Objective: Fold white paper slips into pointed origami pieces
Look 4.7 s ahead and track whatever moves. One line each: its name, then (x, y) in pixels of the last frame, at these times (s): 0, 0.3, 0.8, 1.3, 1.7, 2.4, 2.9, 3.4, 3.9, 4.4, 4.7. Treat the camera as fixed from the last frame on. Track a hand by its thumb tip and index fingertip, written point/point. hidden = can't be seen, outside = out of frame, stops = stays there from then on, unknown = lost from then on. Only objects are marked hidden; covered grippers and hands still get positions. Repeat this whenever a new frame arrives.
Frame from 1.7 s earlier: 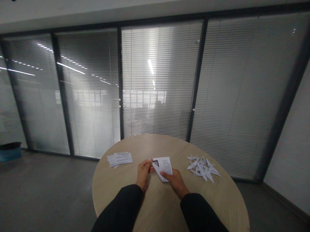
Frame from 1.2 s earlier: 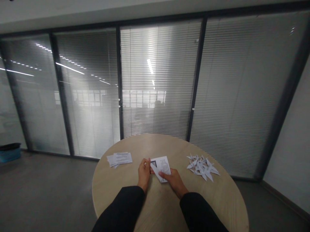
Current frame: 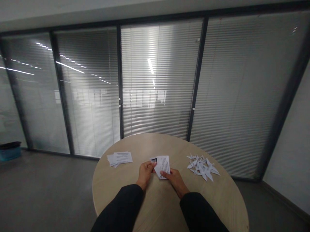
folded white printed paper slip: (162, 165) (163, 164) (164, 165) (164, 162) (165, 166) (169, 188) (167, 184) (165, 185) (168, 183) (179, 174) (167, 188)
left hand: (158, 162)/(158, 166) (160, 165)/(162, 168) (160, 165)/(158, 171) (163, 169)/(164, 172) (163, 170)/(162, 175) (163, 184)/(161, 188) (165, 177)/(164, 180) (165, 172)/(164, 178) (165, 171)/(163, 178) (159, 165)/(158, 173) (162, 168)/(162, 170)
right hand: (161, 172)/(160, 170) (162, 170)/(161, 168) (161, 171)/(160, 169) (163, 169)/(162, 168) (165, 167)/(165, 166) (168, 167)/(167, 170) (166, 168)/(167, 173) (165, 168)/(166, 174) (170, 165)/(170, 170) (181, 162)/(180, 167) (165, 171)/(166, 175)

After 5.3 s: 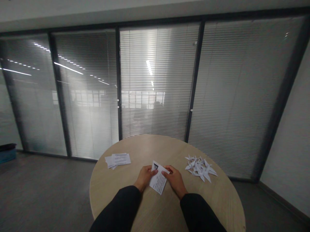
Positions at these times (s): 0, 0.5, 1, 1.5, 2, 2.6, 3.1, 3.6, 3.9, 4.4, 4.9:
left hand: (160, 170)/(159, 172) (156, 165)/(157, 171) (156, 165)/(157, 170) (152, 160)/(156, 166) (156, 165)/(155, 165) (157, 165)/(156, 163) (159, 168)/(156, 164) (158, 167)/(156, 162) (158, 167)/(156, 161) (158, 166)/(156, 161) (159, 166)/(157, 164)
right hand: (162, 171)/(162, 169) (163, 171)/(160, 168) (163, 170)/(159, 167) (161, 175)/(154, 170) (160, 170)/(158, 168) (157, 173)/(157, 177) (158, 174)/(157, 176) (157, 174)/(158, 177) (156, 173)/(158, 177) (156, 174)/(158, 176) (155, 178)/(155, 179)

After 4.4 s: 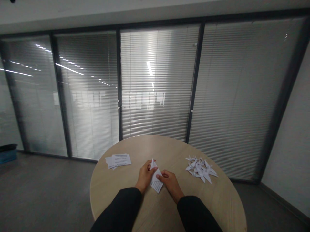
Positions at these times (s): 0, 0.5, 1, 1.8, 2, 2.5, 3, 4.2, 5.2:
left hand: (158, 167)/(156, 162) (159, 167)/(158, 165) (156, 163)/(157, 166) (154, 162)/(155, 162) (154, 162)/(155, 163) (153, 161)/(154, 163) (152, 160)/(154, 166) (152, 161)/(151, 166) (156, 164)/(154, 168)
right hand: (156, 175)/(158, 177) (155, 178)/(155, 180) (155, 179)/(155, 181) stops

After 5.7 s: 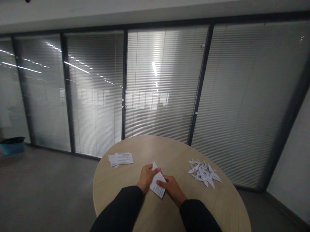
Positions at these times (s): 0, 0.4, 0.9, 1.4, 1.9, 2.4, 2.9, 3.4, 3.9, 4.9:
folded white printed paper slip: (157, 182) (157, 184) (158, 184) (156, 180) (153, 176) (155, 177) (156, 182) (155, 182) (155, 182) (158, 177)
left hand: (161, 168)/(159, 172) (162, 171)/(158, 172) (162, 169)/(159, 172) (159, 165)/(157, 169) (156, 163)/(154, 167) (156, 164)/(154, 166) (158, 164)/(156, 168) (152, 161)/(153, 167) (151, 161)/(149, 167) (151, 160)/(149, 161)
right hand: (156, 181)/(156, 183) (160, 174)/(159, 180) (160, 173)/(159, 179) (160, 173)/(160, 181) (160, 173)/(159, 182) (163, 171)/(159, 173) (159, 175)/(159, 182) (158, 176)/(159, 184) (157, 178)/(157, 184) (162, 173)/(160, 170)

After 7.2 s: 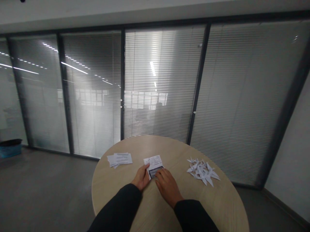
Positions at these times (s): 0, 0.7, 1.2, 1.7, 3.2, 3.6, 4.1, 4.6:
folded white printed paper slip: (154, 166) (157, 166) (156, 165) (157, 164) (161, 166) stops
left hand: (152, 164)/(157, 161) (154, 165)/(160, 162) (152, 163)/(157, 161) (151, 161)/(156, 161) (162, 171)/(160, 163) (161, 171)/(159, 163) (161, 170)/(158, 162) (160, 167)/(160, 163)
right hand: (157, 179)/(154, 176) (154, 181)/(151, 175) (156, 176)/(153, 178) (161, 170)/(160, 173) (161, 171)/(161, 169) (161, 171)/(161, 168) (161, 171)/(162, 167) (160, 173)/(161, 167)

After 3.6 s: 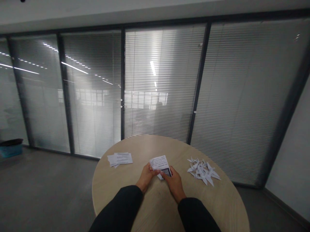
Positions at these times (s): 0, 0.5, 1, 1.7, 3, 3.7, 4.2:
left hand: (161, 171)/(160, 163) (161, 170)/(159, 162) (160, 167)/(160, 163) (159, 167)/(160, 164) (153, 161)/(155, 162) (150, 159)/(153, 162) unknown

